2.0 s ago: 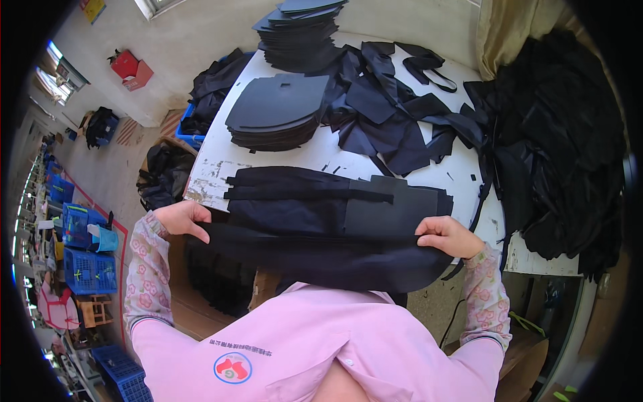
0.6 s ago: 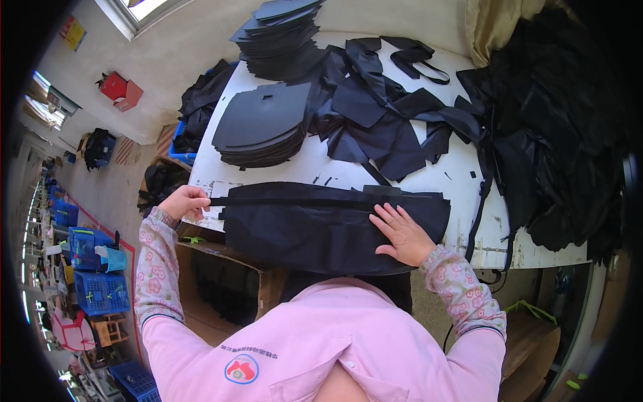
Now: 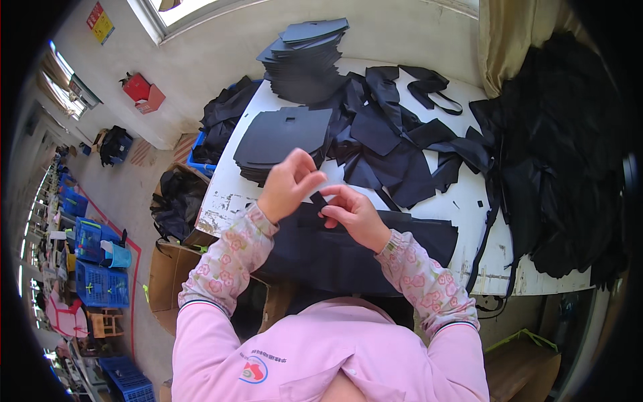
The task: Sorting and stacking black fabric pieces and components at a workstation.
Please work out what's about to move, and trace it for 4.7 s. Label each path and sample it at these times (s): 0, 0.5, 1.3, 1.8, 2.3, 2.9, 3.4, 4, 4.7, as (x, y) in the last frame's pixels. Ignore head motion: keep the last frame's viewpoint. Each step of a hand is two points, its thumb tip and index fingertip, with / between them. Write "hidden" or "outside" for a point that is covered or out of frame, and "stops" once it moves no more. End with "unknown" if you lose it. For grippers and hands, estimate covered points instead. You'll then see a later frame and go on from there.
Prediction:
black fabric panel with strap: (327, 256) (326, 251) (325, 267) (337, 264) (343, 253) stops
dark gray stiffener sheet with square hole: (284, 135) (280, 137) (339, 205) (339, 227) (389, 255) (380, 259) (380, 256) (387, 251) (387, 251)
black fabric panel with strap: (400, 173) (400, 173) (400, 173) (400, 173) (400, 173) (400, 173) (400, 173) (394, 174) (344, 197)
left hand: (327, 180)/(311, 172) (323, 150)/(304, 135) (315, 234)/(316, 191) (316, 200)/(313, 194) (218, 205)/(211, 196) (379, 237)/(395, 222) (381, 236)/(403, 215) (371, 282)/(392, 248) (366, 167)/(368, 156)
right hand: (325, 209)/(320, 192) (329, 208)/(322, 203) (336, 189)/(333, 178) (359, 223)/(345, 209) (406, 233)/(403, 212) (401, 240)/(399, 211) (401, 234)/(399, 212) (418, 179)/(425, 161) (326, 296)/(318, 288)

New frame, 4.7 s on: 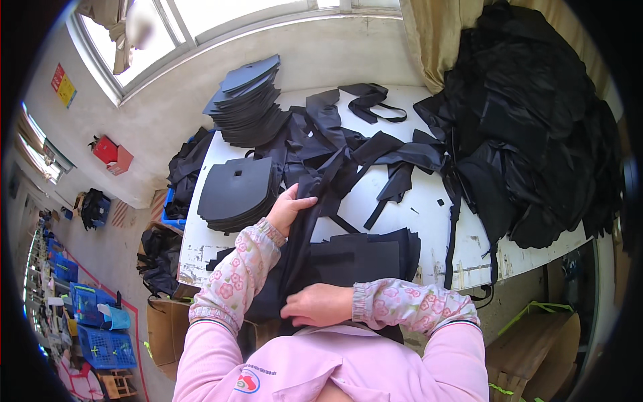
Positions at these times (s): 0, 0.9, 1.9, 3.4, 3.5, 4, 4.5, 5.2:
black fabric panel with strap: (299, 231) (278, 275) (249, 234) (249, 302) (250, 304) (278, 310) (309, 331) (300, 284)
left hand: (316, 198)/(317, 187) (255, 285)/(257, 268) (251, 221)/(226, 198) (189, 279)/(183, 276) (190, 284)/(187, 281) (268, 302)/(266, 254) (254, 308)/(253, 295) (233, 273)/(225, 263)
right hand: (299, 324)/(290, 318) (302, 244)/(296, 243) (275, 171)/(264, 161) (303, 306)/(304, 300) (304, 313)/(305, 305) (236, 305)/(240, 293) (337, 335)/(327, 322) (384, 255)/(385, 242)

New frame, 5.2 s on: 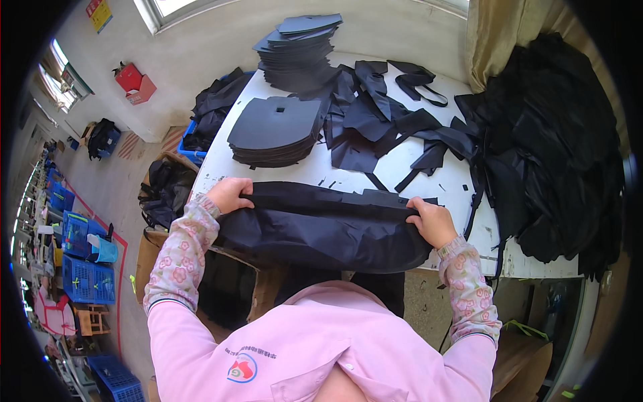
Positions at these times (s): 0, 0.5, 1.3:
black fabric panel with strap: (323, 229) (337, 227) (315, 221)
left hand: (251, 208)/(246, 195) (265, 202)/(261, 193) (238, 176)/(233, 178)
right hand: (410, 220)/(414, 207) (423, 220)/(425, 209) (375, 226)/(370, 192)

